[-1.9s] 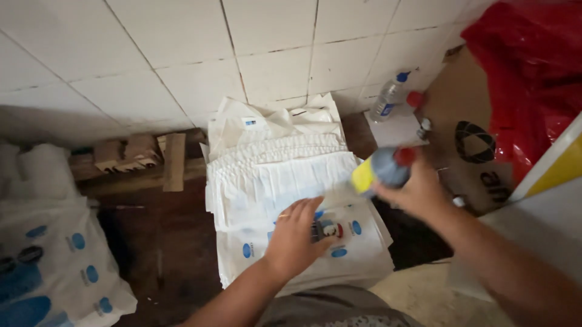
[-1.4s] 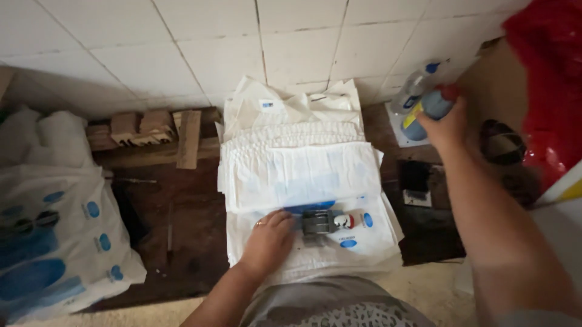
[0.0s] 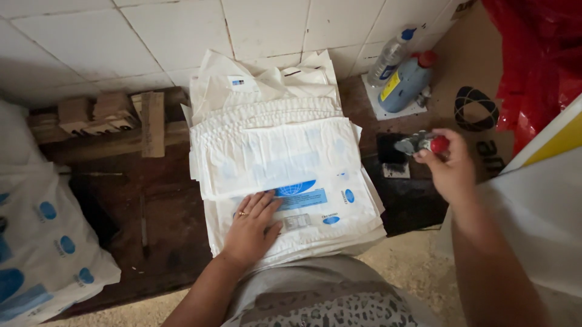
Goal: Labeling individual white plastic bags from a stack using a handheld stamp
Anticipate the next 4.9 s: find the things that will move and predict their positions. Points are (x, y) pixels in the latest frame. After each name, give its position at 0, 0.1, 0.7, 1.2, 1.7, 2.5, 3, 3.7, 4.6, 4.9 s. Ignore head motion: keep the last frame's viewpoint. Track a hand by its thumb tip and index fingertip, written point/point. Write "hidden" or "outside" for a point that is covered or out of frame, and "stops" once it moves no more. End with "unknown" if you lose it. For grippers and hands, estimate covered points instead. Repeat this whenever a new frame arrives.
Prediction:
metal date stamp with red knob: (421, 144) (418, 147) (405, 148) (413, 142) (337, 179) (320, 196) (356, 183) (400, 194) (324, 213) (373, 193)
bunch of white printed plastic bags: (298, 213) (298, 213) (298, 213) (298, 213) (298, 213) (298, 213) (298, 213) (275, 224) (279, 206) (291, 206)
left hand: (281, 222)/(281, 199) (281, 222)/(281, 200) (280, 224)/(281, 200) (291, 224)/(293, 207) (310, 226)/(309, 186) (313, 232)/(306, 185) (310, 231)/(304, 187) (288, 241)/(289, 241) (278, 227)/(285, 212) (285, 242)/(295, 228)
right hand: (423, 153)/(435, 132) (418, 153)/(430, 132) (401, 155)/(416, 137) (428, 138)/(438, 133) (352, 168)/(353, 166) (318, 204)/(324, 184) (361, 191)/(376, 169) (414, 200)/(433, 175) (324, 223)/(329, 202) (385, 199)/(398, 175)

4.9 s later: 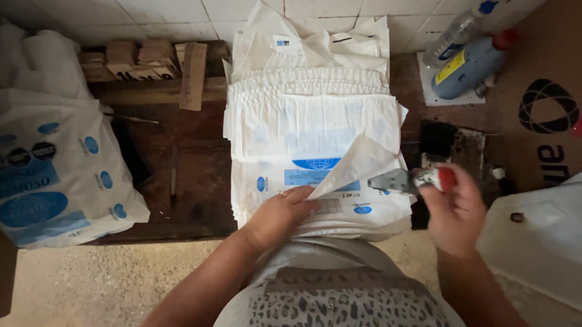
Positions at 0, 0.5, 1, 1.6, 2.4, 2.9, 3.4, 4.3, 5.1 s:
metal date stamp with red knob: (414, 180) (449, 193) (407, 203) (393, 173) (358, 190) (429, 190) (357, 204) (442, 203) (429, 219)
left hand: (311, 215)/(322, 203) (310, 218)/(318, 207) (310, 200)/(311, 194) (311, 225)/(322, 207) (312, 218)/(321, 205) (314, 212)/(311, 210) (307, 203)/(309, 197) (302, 244)/(317, 223) (305, 207)/(303, 205)
right hand: (426, 188)/(445, 165) (463, 200)/(487, 180) (415, 215)/(430, 190) (399, 182)/(415, 160) (351, 200)/(364, 179) (446, 197)/(461, 173) (352, 211)/(364, 194) (459, 209)/(475, 186) (444, 229)/(455, 203)

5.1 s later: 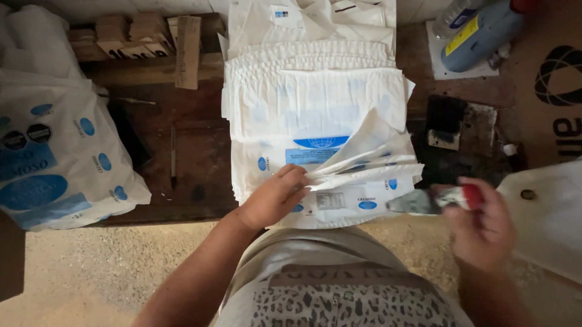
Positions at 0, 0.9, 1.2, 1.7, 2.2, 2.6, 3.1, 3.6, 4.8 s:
metal date stamp with red knob: (435, 199) (426, 181) (459, 190) (467, 203) (408, 194) (367, 161) (446, 164) (511, 149) (532, 139)
bunch of white printed plastic bags: (344, 157) (346, 160) (347, 163) (335, 172) (351, 157) (351, 136) (353, 149) (353, 164) (349, 150)
left hand: (306, 189)/(304, 187) (306, 235)/(322, 195) (294, 222)/(319, 197) (315, 216)/(320, 210) (302, 177)/(300, 169) (302, 175)/(311, 177) (312, 192)/(329, 182) (316, 209)/(319, 204) (312, 194)/(324, 187)
right hand: (450, 209)/(463, 183) (445, 186)/(452, 164) (481, 195)/(489, 178) (488, 210)/(502, 190) (404, 209)/(423, 182) (357, 166)/(371, 144) (466, 169)/(479, 149) (520, 154)/(554, 136) (563, 146)/(570, 138)

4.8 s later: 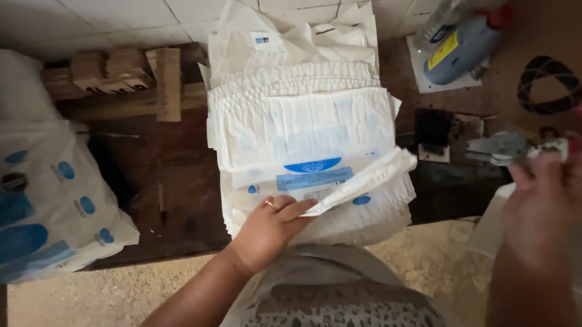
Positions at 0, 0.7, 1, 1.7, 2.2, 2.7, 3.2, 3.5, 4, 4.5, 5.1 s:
metal date stamp with red knob: (520, 149) (486, 194) (412, 189) (359, 181) (369, 173) (388, 201) (378, 170) (428, 182) (436, 198) (427, 202) (406, 201)
bunch of white printed plastic bags: (336, 184) (348, 163) (322, 121) (304, 115) stops
white plastic bag with blue print: hidden (323, 201) (323, 201) (323, 201) (312, 204) (308, 178) (313, 157) stops
white plastic bag with blue print: hidden hidden hidden hidden hidden (318, 214) (318, 214) (318, 205) (321, 205) (323, 208) (315, 183)
left hand: (304, 222)/(316, 214) (280, 196)/(320, 187) (295, 105)/(286, 79) (279, 213)/(283, 201) (278, 225)/(282, 211) (268, 173)/(274, 176) (268, 232)/(276, 219) (269, 206)/(275, 206) (266, 206)/(274, 209) (271, 220)/(266, 216) (266, 177)/(261, 186)
right hand: (551, 155)/(557, 147) (497, 206)/(507, 190) (424, 200)/(440, 172) (356, 184)/(365, 162) (375, 178)/(385, 155) (395, 212)/(409, 185) (384, 178)/(395, 153) (446, 190)/(463, 162) (452, 204)/(473, 176) (442, 206)/(454, 179) (418, 212)/(431, 183)

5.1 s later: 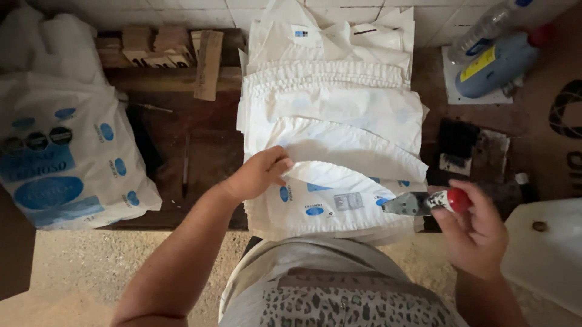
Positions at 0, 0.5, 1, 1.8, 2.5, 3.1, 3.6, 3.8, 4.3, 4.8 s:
metal date stamp with red knob: (426, 202) (390, 188) (426, 164) (390, 173) (479, 145) (485, 138) (475, 150) (384, 182) (375, 173) (390, 197)
white plastic bag with blue print: (336, 175) (341, 132) (340, 130) hidden hidden hidden hidden hidden hidden hidden
white plastic bag with blue print: (335, 207) (335, 207) (338, 193) (343, 129) (343, 129) hidden hidden hidden hidden hidden
white plastic bag with blue print: hidden hidden hidden (339, 195) (342, 188) (341, 125) stops
white plastic bag with blue print: hidden hidden hidden hidden hidden (329, 191) (329, 191) (329, 191) (329, 191) (332, 170)
left hand: (291, 162)/(285, 170) (263, 123)/(272, 126) (289, 209)/(292, 202) (295, 226)/(310, 202) (291, 189)/(296, 187) (271, 105)/(268, 121) (292, 132)/(257, 92) (295, 161)/(297, 140) (300, 215)/(307, 201) (303, 172)/(301, 171)
right hand: (436, 213)/(453, 187) (387, 197)/(401, 178) (436, 169)/(453, 147) (392, 177)/(403, 154) (483, 148)/(501, 133) (491, 139)/(510, 124) (484, 155)/(509, 136) (383, 189)/(397, 168) (376, 181)/(391, 160) (400, 208)/(411, 186)

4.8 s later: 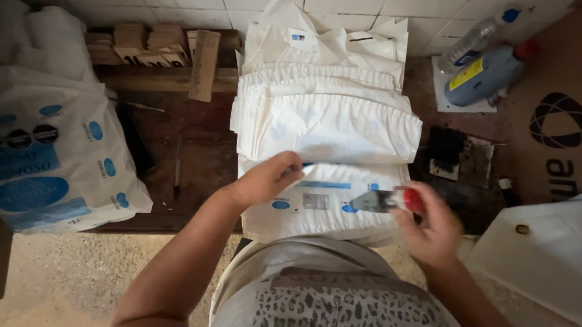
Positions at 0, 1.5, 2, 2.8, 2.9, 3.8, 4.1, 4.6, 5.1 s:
metal date stamp with red knob: (387, 200) (415, 201) (358, 178) (368, 182) (357, 180) (467, 148) (468, 147) (375, 170) (401, 156)
white plastic bag with blue print: hidden (327, 180) (326, 137) hidden hidden hidden hidden hidden hidden
white plastic bag with blue print: hidden (324, 203) (324, 203) (329, 133) (331, 136) (331, 136) hidden hidden hidden
white plastic bag with blue print: hidden hidden hidden (322, 195) (322, 195) (326, 185) (329, 138) (328, 132) (328, 132)
left hand: (300, 174)/(298, 174) (304, 173)/(308, 180) (284, 225)/(300, 204) (276, 106)/(268, 105) (309, 145)/(309, 140) (295, 168)/(289, 173) (288, 143)/(284, 146) (315, 166)/(309, 123) (310, 193)/(310, 186)
right hand: (396, 210)/(407, 189) (432, 212)/(442, 189) (359, 181)/(370, 160) (366, 191)/(378, 172) (355, 189)/(363, 170) (473, 152)/(489, 136) (472, 150)/(487, 136) (376, 176)/(389, 155) (411, 163)/(431, 140)

